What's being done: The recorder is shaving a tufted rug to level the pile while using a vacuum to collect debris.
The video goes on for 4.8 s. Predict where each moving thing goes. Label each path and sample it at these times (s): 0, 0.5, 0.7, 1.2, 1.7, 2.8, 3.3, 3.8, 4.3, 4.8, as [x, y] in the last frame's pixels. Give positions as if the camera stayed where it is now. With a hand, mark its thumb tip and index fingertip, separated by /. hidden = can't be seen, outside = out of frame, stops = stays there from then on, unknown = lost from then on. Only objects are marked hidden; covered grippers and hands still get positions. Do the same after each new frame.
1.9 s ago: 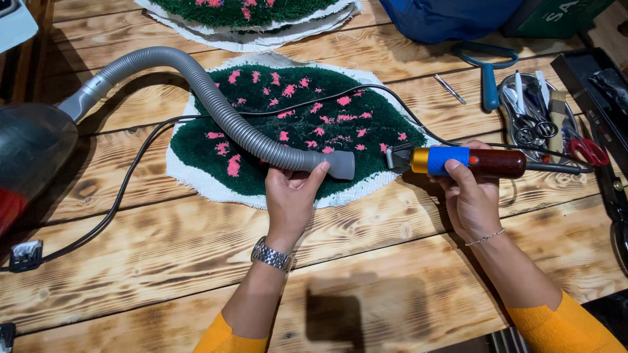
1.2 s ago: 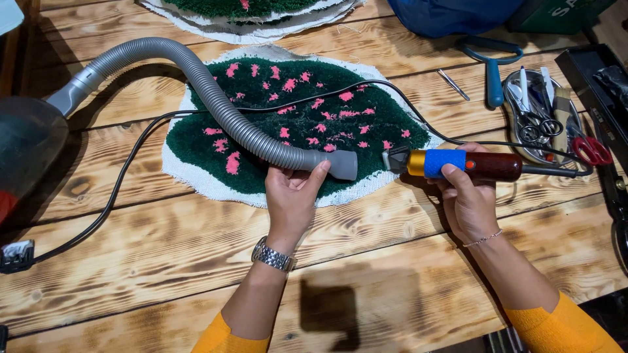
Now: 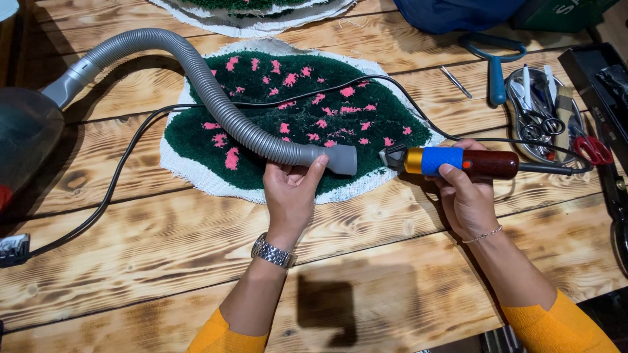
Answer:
grey ribbed vacuum hose with nozzle: [204, 83] [204, 84] [203, 84] [200, 86] [199, 86] [191, 89] stops
electric clipper with blue tape: [450, 162] [437, 165] [448, 162] [439, 164] [428, 168] [421, 170] [428, 168] [413, 173] [400, 178] [415, 173]
left hand: [322, 160]/[306, 149] [321, 160]/[306, 149] [320, 159]/[303, 149] [317, 158]/[300, 148] [318, 160]/[301, 151] [309, 155]/[291, 148] stops
right hand: [443, 168]/[459, 144] [430, 174]/[444, 151] [443, 168]/[457, 144] [430, 173]/[445, 149] [421, 177]/[435, 153] [415, 181]/[428, 155] [421, 178]/[436, 151] [407, 185]/[419, 155] [394, 191]/[405, 159] [409, 182]/[420, 155]

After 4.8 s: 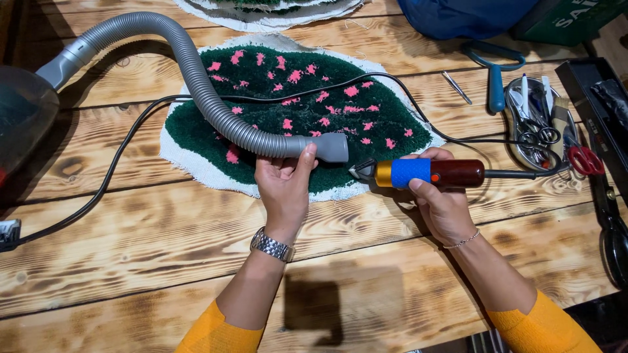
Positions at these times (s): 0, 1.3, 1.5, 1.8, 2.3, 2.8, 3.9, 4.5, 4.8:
grey ribbed vacuum hose with nozzle: [197, 78] [196, 79] [196, 79] [196, 79] [198, 79] [208, 56] [234, 51] [248, 61] [250, 56]
electric clipper with blue tape: [418, 174] [393, 184] [391, 185] [397, 181] [425, 180] [464, 166] [482, 152] [510, 141] [504, 139]
left hand: [311, 149]/[294, 140] [311, 150]/[294, 140] [311, 151]/[294, 141] [310, 151]/[294, 140] [310, 149]/[294, 139] [310, 168]/[295, 146] [339, 162]/[328, 143] [355, 164]/[344, 150] [369, 140]/[354, 126]
right hand: [412, 182]/[424, 156] [385, 197]/[398, 167] [382, 198]/[396, 168] [392, 194]/[405, 165] [424, 183]/[436, 164] [479, 154]/[470, 150] [494, 146]/[485, 145] [510, 132]/[515, 133] [506, 131]/[509, 132]

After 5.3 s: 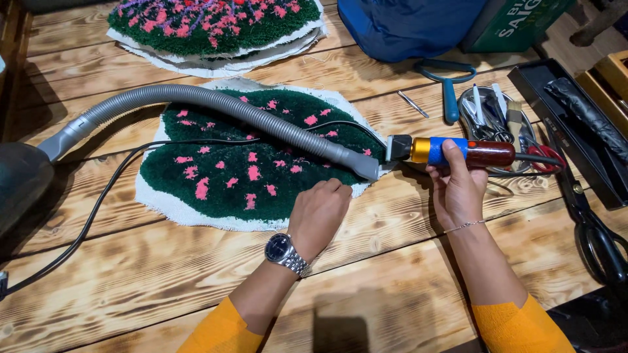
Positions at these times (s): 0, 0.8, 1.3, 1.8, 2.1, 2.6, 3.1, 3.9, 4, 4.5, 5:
grey ribbed vacuum hose with nozzle: [214, 100] [198, 108] [192, 105] [185, 119] [171, 127] [176, 126] [174, 126] [166, 128] stops
electric clipper with blue tape: [451, 152] [425, 160] [427, 170] [424, 188] [416, 191] [411, 194] [412, 191] [407, 194] [403, 197] [405, 198] [392, 200]
green tufted rug with pink spots: [261, 153] [232, 164] stops
left hand: [348, 197]/[345, 198] [325, 187]/[307, 191] [309, 184]/[298, 176] [281, 189]/[275, 183] [273, 189]/[271, 183] [279, 196]/[278, 188] [274, 194]/[275, 186] [262, 191]/[262, 183] stops
right hand: [450, 144]/[454, 145] [426, 151]/[423, 156] [422, 165]/[425, 165] [415, 188]/[429, 174] [407, 192]/[422, 177] [402, 194]/[415, 179] [403, 191]/[418, 177] [397, 194]/[414, 180] [394, 195]/[409, 181] [396, 196]/[413, 182] [382, 199]/[397, 185]

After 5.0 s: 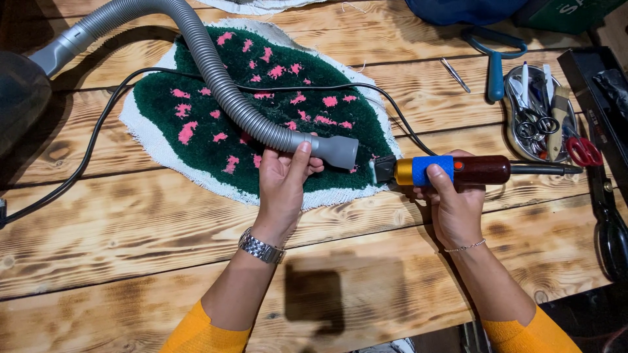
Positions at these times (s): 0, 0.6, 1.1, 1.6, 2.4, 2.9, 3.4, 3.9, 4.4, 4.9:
electric clipper with blue tape: [441, 171] [447, 174] [460, 175] [472, 180] [458, 189] [460, 186] [467, 185] [448, 184] [462, 183] [455, 183]
left hand: [306, 145]/[303, 138] [309, 148]/[305, 140] [308, 147]/[306, 139] [309, 148]/[307, 140] [316, 150]/[316, 142] [319, 151]/[319, 144] stops
right hand: [432, 168]/[447, 156] [439, 176]/[456, 161] [452, 176]/[469, 159] [469, 181]/[483, 165] [451, 193]/[468, 175] [452, 189]/[470, 172] [461, 186]/[479, 171] [441, 186]/[455, 168] [454, 185]/[473, 170] [448, 186]/[466, 169]

